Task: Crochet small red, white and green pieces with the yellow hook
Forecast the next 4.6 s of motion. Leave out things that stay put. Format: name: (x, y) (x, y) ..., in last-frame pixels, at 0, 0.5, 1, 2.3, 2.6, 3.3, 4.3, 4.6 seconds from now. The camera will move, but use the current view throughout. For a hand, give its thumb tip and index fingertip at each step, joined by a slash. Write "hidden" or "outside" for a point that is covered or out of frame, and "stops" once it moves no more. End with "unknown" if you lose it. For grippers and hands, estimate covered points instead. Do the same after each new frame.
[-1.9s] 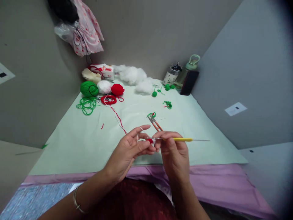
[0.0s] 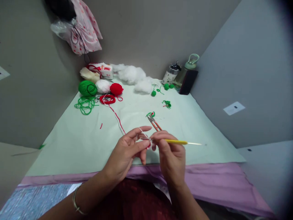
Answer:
yellow crochet hook: (175, 142) (181, 140) (184, 166) (177, 137) (183, 139) (186, 147) (177, 140) (177, 135)
right hand: (162, 138)/(156, 138) (169, 138)/(160, 140) (158, 151)/(152, 144) (167, 136)/(160, 137) (170, 139)/(161, 141) (166, 143)/(158, 141) (163, 137)/(157, 137) (170, 134)/(160, 138)

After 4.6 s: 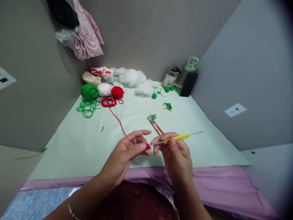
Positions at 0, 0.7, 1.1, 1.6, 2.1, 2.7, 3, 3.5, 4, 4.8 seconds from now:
yellow crochet hook: (177, 138) (183, 145) (188, 155) (184, 145) (161, 177) (180, 148) (177, 142) (181, 140) (188, 153) (178, 148)
red and white crochet piece: (148, 147) (148, 146) (145, 145) (146, 146) (149, 147) (152, 148) (149, 145) (147, 146) stops
left hand: (149, 141)/(150, 132) (151, 141)/(150, 128) (148, 141)/(146, 126) (147, 142)/(146, 127) (151, 143)/(150, 130) (157, 149)/(152, 129) (153, 142)/(151, 129) (149, 141)/(151, 129) (148, 140)/(148, 130) (152, 143)/(150, 130)
right hand: (170, 137)/(161, 141) (168, 142)/(161, 143) (168, 146)/(161, 146) (172, 142)/(165, 144) (152, 154)/(146, 147) (163, 144)/(158, 142) (166, 140)/(161, 140) (171, 139)/(163, 142) (165, 147)/(157, 143) (161, 143)/(155, 142)

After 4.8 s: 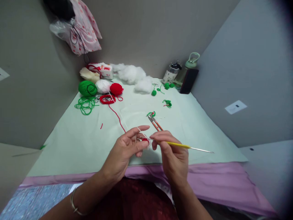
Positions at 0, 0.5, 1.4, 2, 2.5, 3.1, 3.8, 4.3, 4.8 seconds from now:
yellow crochet hook: (178, 145) (174, 135) (178, 136) (167, 176) (176, 151) (174, 142) (168, 114) (165, 101) (162, 103)
red and white crochet piece: (145, 141) (146, 144) (148, 144) (146, 142) (149, 144) (146, 144) (247, 114) (164, 108) (160, 113)
left hand: (151, 140)/(150, 127) (152, 146)/(155, 130) (150, 137)/(151, 130) (151, 142)/(149, 127) (153, 142)/(150, 126) (153, 144)/(151, 133) (117, 141)/(126, 130) (106, 85)/(105, 80) (103, 84)/(105, 84)
right hand: (160, 140)/(155, 139) (169, 133)/(162, 137) (170, 135)/(162, 139) (151, 152)/(146, 146) (155, 143)/(148, 140) (159, 139)/(154, 140) (215, 103)/(214, 106) (164, 97)/(161, 103) (161, 101)/(158, 110)

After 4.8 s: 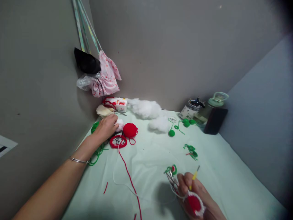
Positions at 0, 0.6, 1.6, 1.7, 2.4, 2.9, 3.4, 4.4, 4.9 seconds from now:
yellow crochet hook: (194, 178) (202, 189) hidden hidden outside outside hidden hidden outside
red and white crochet piece: (194, 204) (194, 210) outside outside outside outside outside outside outside
white yarn ball: (118, 125) (125, 122) stops
left hand: (116, 124)/(117, 125) (135, 139)/(137, 122) outside outside outside outside outside outside/(169, 215) outside
right hand: (192, 178)/(188, 188) (197, 188)/(187, 190) outside outside outside outside outside outside outside

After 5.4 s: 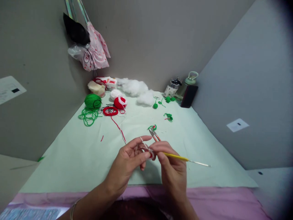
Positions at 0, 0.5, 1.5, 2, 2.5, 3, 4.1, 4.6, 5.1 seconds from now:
yellow crochet hook: (176, 157) (175, 147) (180, 173) (176, 162) (175, 158) (178, 152) (177, 148) (187, 184) (180, 159)
red and white crochet piece: (150, 153) (145, 158) (144, 154) (150, 157) (150, 154) (150, 157) (150, 155) (148, 155) (153, 158)
left hand: (154, 149)/(152, 137) (152, 155)/(155, 140) (152, 152)/(150, 140) (155, 152)/(154, 141) (154, 150)/(153, 139) (151, 151)/(154, 137) (152, 150)/(152, 141) (156, 155)/(150, 140) (156, 154)/(154, 141)
right hand: (160, 151)/(154, 151) (167, 147)/(160, 150) (159, 161)/(150, 157) (159, 154)/(152, 153) (160, 151)/(155, 152) (166, 149)/(159, 150) (169, 146)/(162, 150) (161, 165)/(152, 160) (164, 154)/(158, 155)

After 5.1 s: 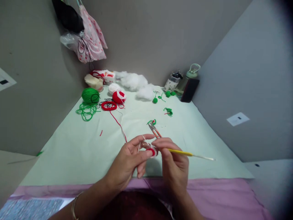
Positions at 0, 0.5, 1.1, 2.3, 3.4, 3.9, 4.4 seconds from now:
yellow crochet hook: (179, 153) (178, 151) (178, 143) (184, 149) (179, 171) (180, 150) (181, 147)
red and white crochet piece: (152, 152) (149, 149) (148, 150) (148, 148) (148, 150) (151, 153) (150, 153)
left hand: (155, 148)/(153, 135) (153, 145)/(152, 135) (152, 146)/(153, 140) (152, 145)/(153, 134) (150, 145)/(148, 132) (155, 150)/(149, 131) (152, 150)/(146, 130)
right hand: (164, 148)/(157, 149) (162, 146)/(156, 147) (170, 142)/(161, 146) (166, 146)/(160, 146) (160, 155)/(153, 150) (164, 146)/(157, 146) (168, 144)/(160, 148)

